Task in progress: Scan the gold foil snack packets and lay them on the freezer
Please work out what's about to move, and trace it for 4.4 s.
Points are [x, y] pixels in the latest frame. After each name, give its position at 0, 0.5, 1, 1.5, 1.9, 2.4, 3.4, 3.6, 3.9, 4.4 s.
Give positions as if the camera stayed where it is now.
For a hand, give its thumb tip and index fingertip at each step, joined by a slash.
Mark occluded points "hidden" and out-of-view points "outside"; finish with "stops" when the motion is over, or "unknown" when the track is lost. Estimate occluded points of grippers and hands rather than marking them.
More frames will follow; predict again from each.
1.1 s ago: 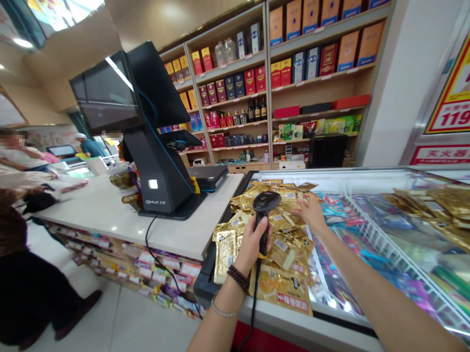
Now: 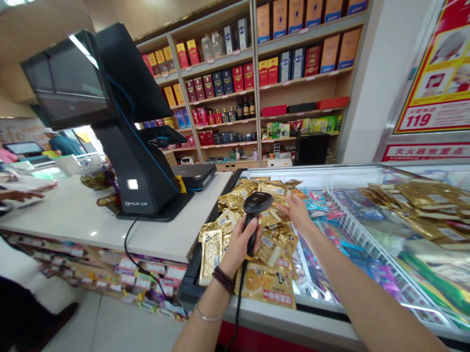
black handheld barcode scanner: [255, 212] [245, 212] [244, 210] [243, 208] [238, 208] [239, 206] [246, 208] [255, 212] [258, 213] [260, 215]
gold foil snack packet: [278, 196] [349, 184] [439, 187] hidden hidden hidden hidden hidden hidden hidden
gold foil snack packet: hidden hidden hidden hidden hidden [266, 202] [288, 195] [301, 195] [303, 189] [293, 193]
left hand: [259, 217]/[260, 222] [251, 211]/[250, 219] [254, 213]/[249, 221] [248, 209]/[249, 215] [242, 209]/[246, 213] [243, 208]/[246, 214] [251, 211]/[254, 216] [261, 217]/[263, 220] [263, 217]/[262, 225] [264, 219]/[265, 225]
right hand: [282, 191]/[284, 193] [363, 183]/[370, 182] [451, 190]/outside [445, 187]/[441, 182] [294, 192]/[293, 185] [266, 204]/[263, 208] [290, 194]/[295, 198] [310, 197]/[312, 197] [310, 194]/[311, 195] [301, 195]/[303, 196]

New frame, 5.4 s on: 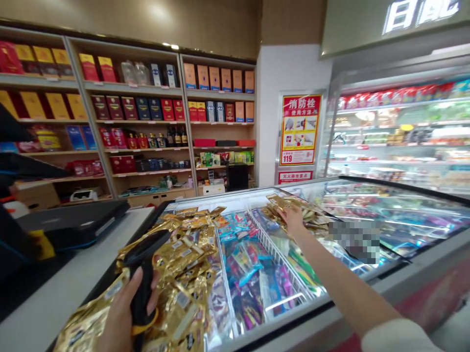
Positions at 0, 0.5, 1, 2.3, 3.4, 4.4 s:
black handheld barcode scanner: [143, 266] [142, 266] [137, 264] [159, 264] [162, 265] [151, 264]
gold foil snack packet: [282, 202] [291, 205] hidden hidden hidden hidden
gold foil snack packet: hidden hidden hidden hidden [208, 225] [291, 204]
left hand: [151, 266]/[155, 268] [147, 264]/[155, 262] [139, 267]/[154, 265] [161, 269]/[172, 266] [161, 273]/[174, 273] [159, 271]/[158, 287]

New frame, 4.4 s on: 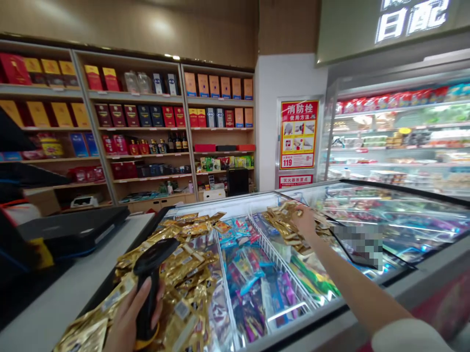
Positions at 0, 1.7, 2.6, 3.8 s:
black handheld barcode scanner: [151, 272] [151, 273] [164, 273] [164, 274]
gold foil snack packet: hidden [204, 241] [204, 231] [204, 233]
left hand: [159, 280]/[157, 296] [156, 276]/[162, 280] [161, 282]/[175, 280] [161, 284]/[174, 282]
right hand: [295, 213]/[294, 209] [206, 242]/[216, 243] [208, 235]/[216, 235] [210, 235]/[218, 235]

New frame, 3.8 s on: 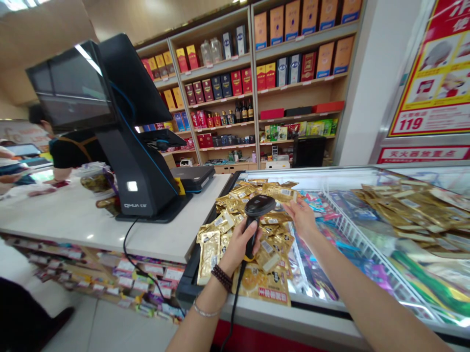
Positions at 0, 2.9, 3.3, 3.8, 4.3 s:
black handheld barcode scanner: [256, 215] [248, 211] [254, 212] stops
gold foil snack packet: hidden [296, 196] [280, 196] stops
right hand: [286, 198]/[294, 200] [300, 199]/[303, 199] [286, 200]/[289, 198] stops

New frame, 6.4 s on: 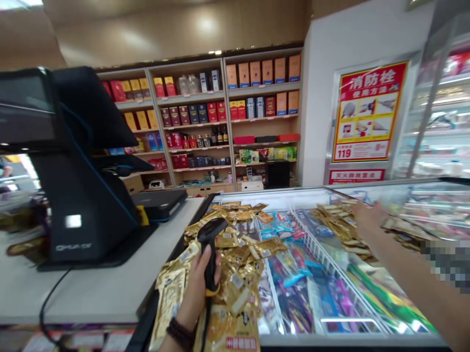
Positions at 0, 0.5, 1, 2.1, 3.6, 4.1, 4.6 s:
black handheld barcode scanner: [209, 242] [207, 242] [215, 243] [222, 247] [212, 243] [207, 242] [204, 241]
gold foil snack packet: [269, 246] [269, 246] [267, 225] [253, 222] [365, 209] hidden hidden
left hand: [211, 243]/[216, 252] [210, 244]/[218, 242] [220, 247]/[224, 248] [224, 252]/[229, 256] [218, 248]/[217, 252] [209, 245]/[213, 255] [207, 243]/[211, 251]

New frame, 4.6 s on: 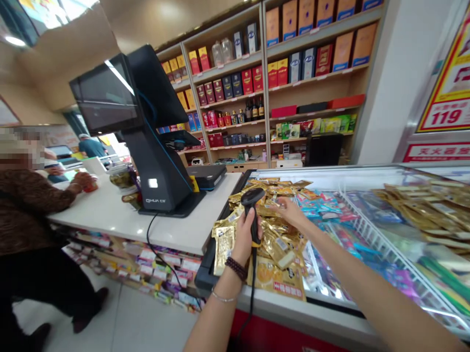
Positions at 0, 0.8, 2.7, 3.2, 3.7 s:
black handheld barcode scanner: [251, 205] [261, 209] stops
gold foil snack packet: [275, 209] [288, 198] outside outside hidden
left hand: [256, 206]/[257, 215] [267, 210]/[269, 216] [267, 213]/[264, 222] [269, 215]/[262, 223] [266, 211]/[265, 225]

